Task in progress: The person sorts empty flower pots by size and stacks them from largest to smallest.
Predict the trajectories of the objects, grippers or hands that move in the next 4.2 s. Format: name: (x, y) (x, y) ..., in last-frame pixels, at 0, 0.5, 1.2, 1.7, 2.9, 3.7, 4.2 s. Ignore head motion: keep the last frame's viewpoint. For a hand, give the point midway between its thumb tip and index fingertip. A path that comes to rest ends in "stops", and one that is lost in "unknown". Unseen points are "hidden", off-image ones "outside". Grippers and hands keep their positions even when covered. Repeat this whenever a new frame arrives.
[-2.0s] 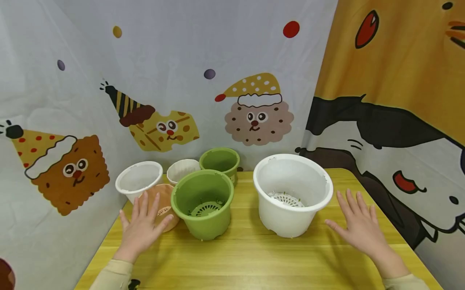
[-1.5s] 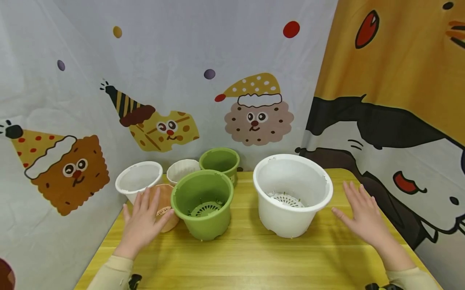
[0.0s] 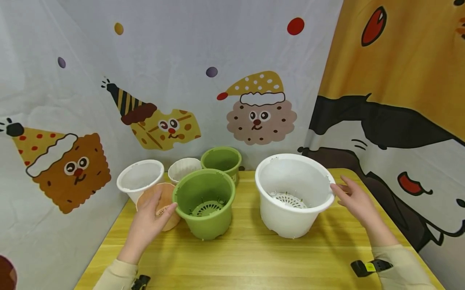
left hand: (167, 196) (167, 200) (173, 203) (180, 202) (179, 203) (179, 204) (176, 207)
right hand: (340, 181) (334, 180) stops

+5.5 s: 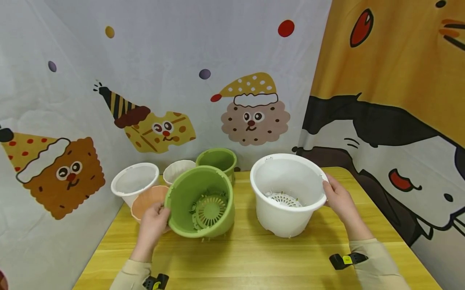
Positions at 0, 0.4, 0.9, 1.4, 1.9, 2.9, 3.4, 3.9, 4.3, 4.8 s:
large green flower pot: (201, 202) (200, 195) (200, 185) (201, 175) (202, 165) (223, 149) (239, 147) (256, 150) (264, 153) (272, 157)
left hand: (170, 207) (169, 200) (167, 192) (167, 184) (168, 175) (187, 154) (203, 151) (219, 152) (228, 155) (237, 157)

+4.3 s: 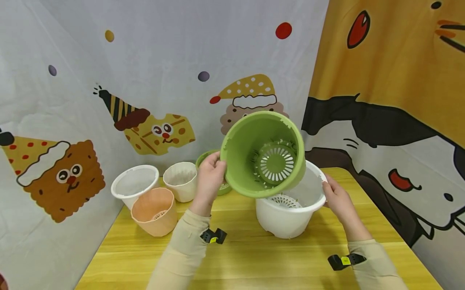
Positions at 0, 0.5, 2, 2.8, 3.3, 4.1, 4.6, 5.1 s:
large green flower pot: (263, 155) (271, 158) (284, 167) (287, 173) (289, 175) (290, 178) stops
left hand: (227, 156) (236, 159) (251, 160) (256, 164) (259, 167) (262, 172) (261, 176) (261, 177)

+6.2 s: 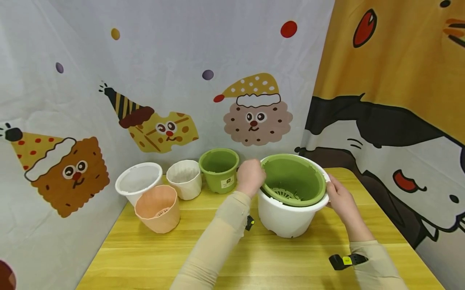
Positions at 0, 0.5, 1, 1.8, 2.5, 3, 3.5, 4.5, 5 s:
left hand: (262, 173) (263, 170) (263, 170) (263, 173) (257, 172) (247, 171) (235, 174) (234, 170) (233, 169)

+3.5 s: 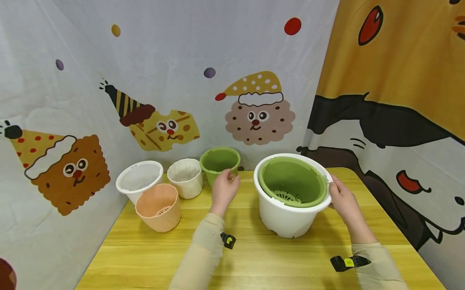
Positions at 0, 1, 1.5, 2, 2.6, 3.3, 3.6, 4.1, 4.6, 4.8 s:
left hand: (237, 173) (235, 169) (234, 168) (233, 170) (232, 172) (231, 174) (231, 174) (228, 176) stops

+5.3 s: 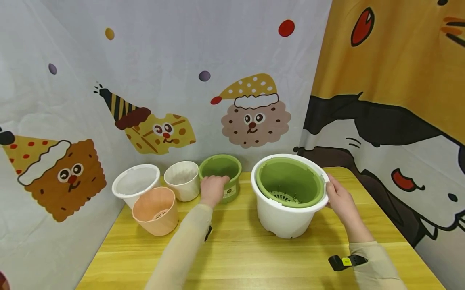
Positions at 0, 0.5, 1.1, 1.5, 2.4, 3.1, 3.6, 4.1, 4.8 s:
small green flower pot with label: (220, 177) (222, 179) (223, 172) (224, 164) (226, 146) (231, 133) (244, 128) (259, 129) (279, 143)
left hand: (226, 183) (227, 183) (224, 178) (225, 174) (225, 159) (230, 150) (240, 148) (255, 150) (276, 163)

